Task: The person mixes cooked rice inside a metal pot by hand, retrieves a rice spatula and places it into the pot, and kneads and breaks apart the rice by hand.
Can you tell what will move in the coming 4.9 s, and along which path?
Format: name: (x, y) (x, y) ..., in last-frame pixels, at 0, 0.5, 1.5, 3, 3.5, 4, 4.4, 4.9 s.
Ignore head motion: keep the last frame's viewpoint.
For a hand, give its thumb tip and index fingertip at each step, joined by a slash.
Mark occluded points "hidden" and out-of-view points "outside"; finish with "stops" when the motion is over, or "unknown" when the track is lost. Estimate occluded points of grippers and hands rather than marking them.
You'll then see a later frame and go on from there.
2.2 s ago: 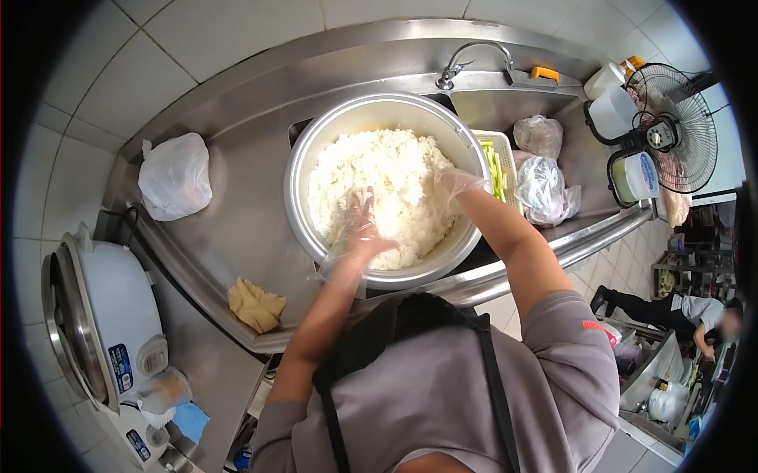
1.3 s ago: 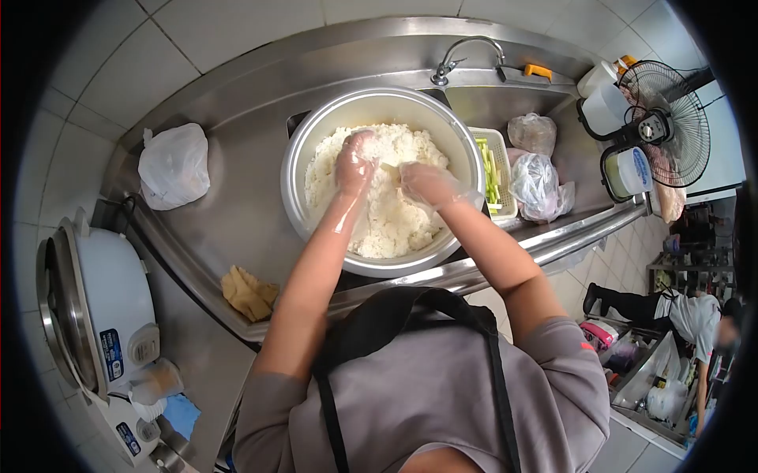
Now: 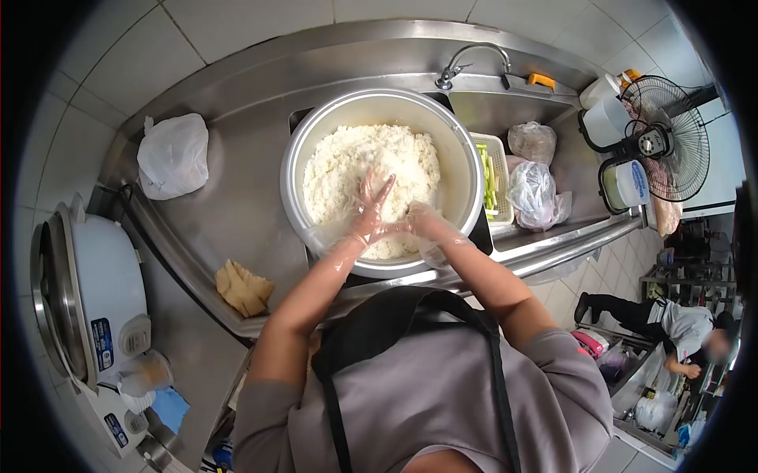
cream plastic rice spatula: hidden hidden (388, 164) (430, 183) (418, 188) (403, 195) (420, 142) (411, 143)
left hand: (409, 228)/(388, 175) (373, 162)/(358, 158) (374, 195)/(331, 159) (407, 189)/(381, 154) (390, 230)/(359, 175) (396, 175)/(390, 150) (402, 168)/(386, 140) (371, 254)/(347, 193)
right hand: (406, 223)/(405, 222) (398, 209)/(398, 207) (409, 169)/(408, 168) (443, 182)/(444, 180) (403, 229)/(409, 227) (411, 199)/(411, 201) (435, 147)/(434, 148) (419, 145)/(420, 146)

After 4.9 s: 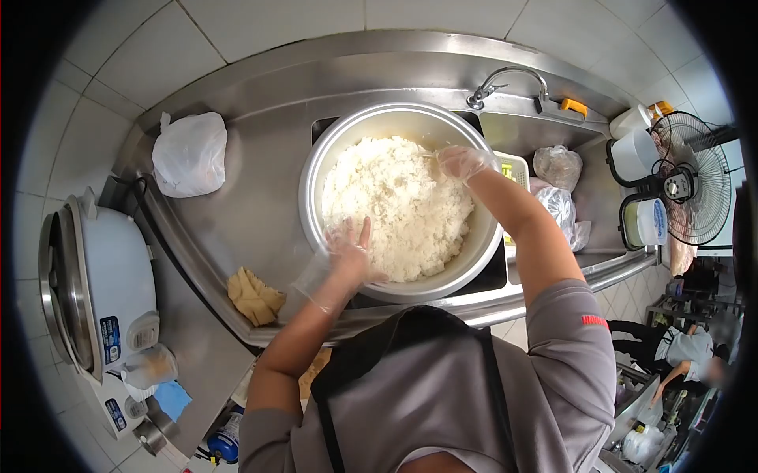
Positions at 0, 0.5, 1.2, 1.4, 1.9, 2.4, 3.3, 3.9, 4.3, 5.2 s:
cream plastic rice spatula: (436, 162) (437, 171) (438, 187) (453, 195) (456, 226) (457, 222) (460, 212) (438, 160) (443, 169) (456, 190)
left hand: (385, 279)/(367, 215) (397, 275)/(384, 220) (415, 205)/(393, 165) (388, 258)/(392, 198) (384, 281)/(394, 232) (380, 261)/(393, 230) (390, 265)/(394, 217) (398, 250)/(372, 206) (399, 243)/(380, 207) (411, 223)/(386, 174)
right hand: (445, 165)/(445, 166) (455, 237)/(454, 235) (449, 185)/(451, 184) (465, 193)/(468, 189) (465, 240)/(465, 234) (416, 276)/(414, 267) (479, 200)/(474, 207) (443, 165)/(452, 165) (430, 236)/(437, 232) (471, 195)/(471, 194)

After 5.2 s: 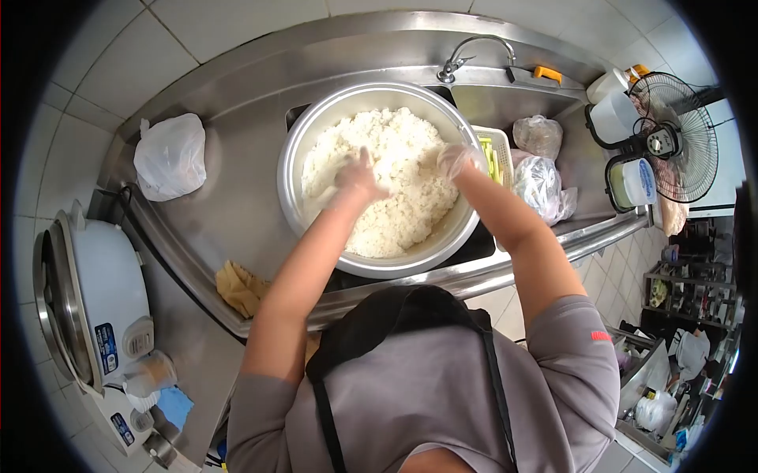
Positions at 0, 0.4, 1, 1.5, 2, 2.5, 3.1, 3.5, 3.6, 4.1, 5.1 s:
cream plastic rice spatula: (434, 162) (415, 168) (388, 177) (416, 118) (422, 128) (428, 137) stops
left hand: (390, 196)/(361, 151) (380, 255)/(357, 194) (380, 180)/(375, 157) (377, 177)/(342, 138) (297, 141)/(319, 130) (362, 187)/(347, 179) (376, 258)/(355, 200) (367, 254)/(353, 197) (367, 252)/(352, 195) (364, 210)/(342, 189) (377, 205)/(380, 202)
right hand: (449, 166)/(449, 165) (432, 213)/(427, 209) (394, 172)/(399, 169) (424, 104)/(427, 104) (379, 144)/(392, 151) (382, 214)/(391, 212) (400, 226)/(393, 213) (386, 230)/(383, 219) (382, 231)/(381, 221) (385, 216)/(376, 212) (400, 231)/(409, 215)

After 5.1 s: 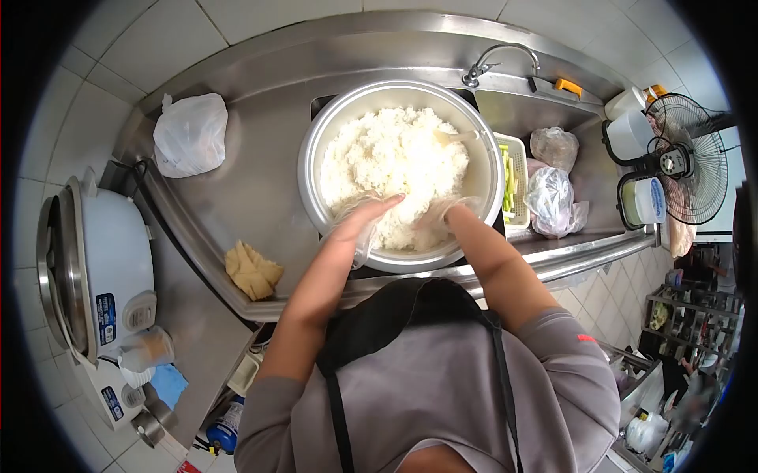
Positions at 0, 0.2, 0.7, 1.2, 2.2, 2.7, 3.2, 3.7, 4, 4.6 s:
cream plastic rice spatula: (450, 137) (450, 137) (450, 137) (450, 137) (450, 137) (450, 137) (450, 137) (450, 137) (450, 137) (444, 153)
left hand: (396, 199)/(399, 197) (390, 192)/(392, 198) (402, 172)/(410, 178) (402, 147)/(412, 149) (394, 180)/(397, 180) (401, 176)/(397, 175) (396, 198)/(386, 199) (401, 184)/(400, 186) (400, 181)/(405, 177) (385, 160)/(350, 137)
right hand: (415, 227)/(425, 212) (408, 222)/(408, 218) (408, 197)/(409, 163) (409, 165)/(406, 145) (399, 198)/(403, 197) (414, 175)/(418, 162) (382, 246)/(392, 239) (397, 207)/(403, 188) (411, 182)/(439, 186) (452, 152)/(452, 155)

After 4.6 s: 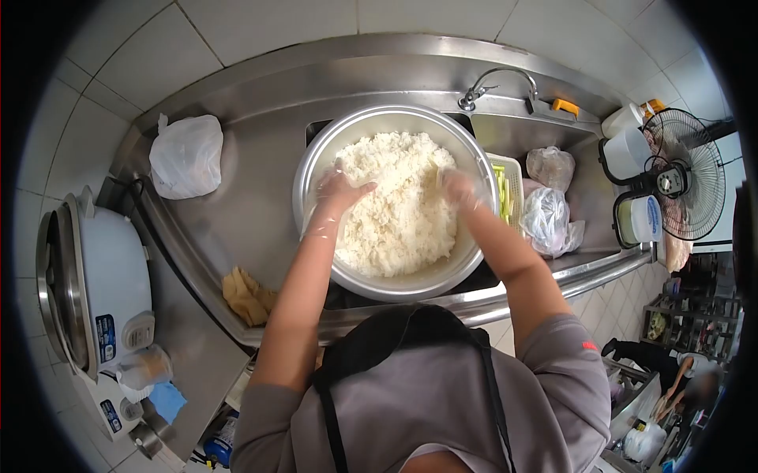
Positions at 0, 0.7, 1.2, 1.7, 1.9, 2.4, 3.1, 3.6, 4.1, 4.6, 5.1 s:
cream plastic rice spatula: (439, 179) (439, 220) (400, 143) (410, 155) (414, 160) (425, 174) (422, 183) (421, 189) (438, 180) (428, 173) (416, 164)
left hand: (379, 190)/(344, 165) (439, 231)/(414, 210) (408, 252)/(376, 212) (394, 242)/(359, 198) (414, 245)/(382, 193) (418, 215)/(406, 203) (402, 241)/(356, 195) (416, 217)/(403, 194) (369, 197)/(330, 175) (364, 166)/(353, 166) (387, 214)/(369, 169)
right hand: (447, 178)/(447, 181) (449, 217)/(457, 218) (405, 131)/(411, 134) (415, 186)/(418, 190) (426, 197)/(429, 199) (434, 168)/(436, 170) (412, 151)/(410, 161) (425, 177)/(428, 180) (455, 176)/(457, 174) (429, 181)/(431, 180) (421, 174)/(424, 175)

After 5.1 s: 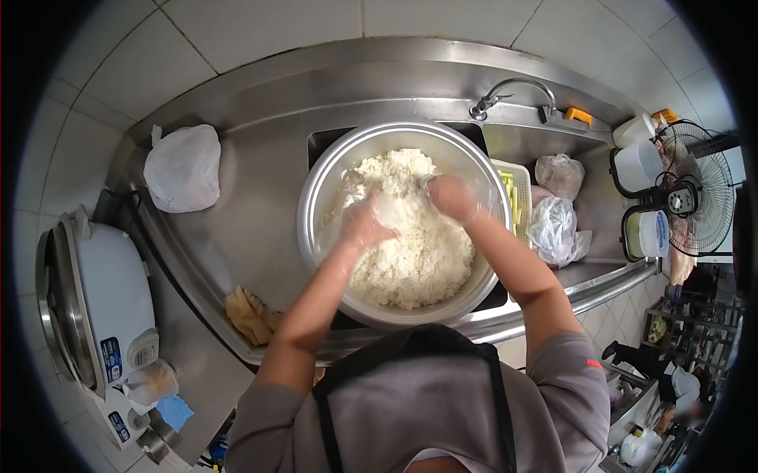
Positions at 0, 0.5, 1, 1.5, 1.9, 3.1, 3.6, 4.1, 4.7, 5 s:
cream plastic rice spatula: (426, 184) (445, 202) (459, 216) (483, 237) (483, 237) (483, 237) (483, 237) (483, 237) hidden hidden
left hand: (395, 234)/(376, 185) (422, 265)/(405, 232) (435, 257)/(420, 225) (424, 239)/(421, 220) (435, 250)/(429, 215) (395, 204)/(404, 198) (379, 222)/(360, 198) (406, 196)/(403, 204) (402, 206)/(374, 180) (367, 192)/(349, 194)
right hand: (430, 192)/(434, 193) (446, 255)/(447, 256) (459, 218)/(462, 213) (412, 242)/(418, 222) (423, 223)/(430, 203) (411, 210)/(409, 205) (426, 274)/(438, 241) (406, 224)/(416, 201) (425, 196)/(447, 171) (436, 220)/(453, 209)

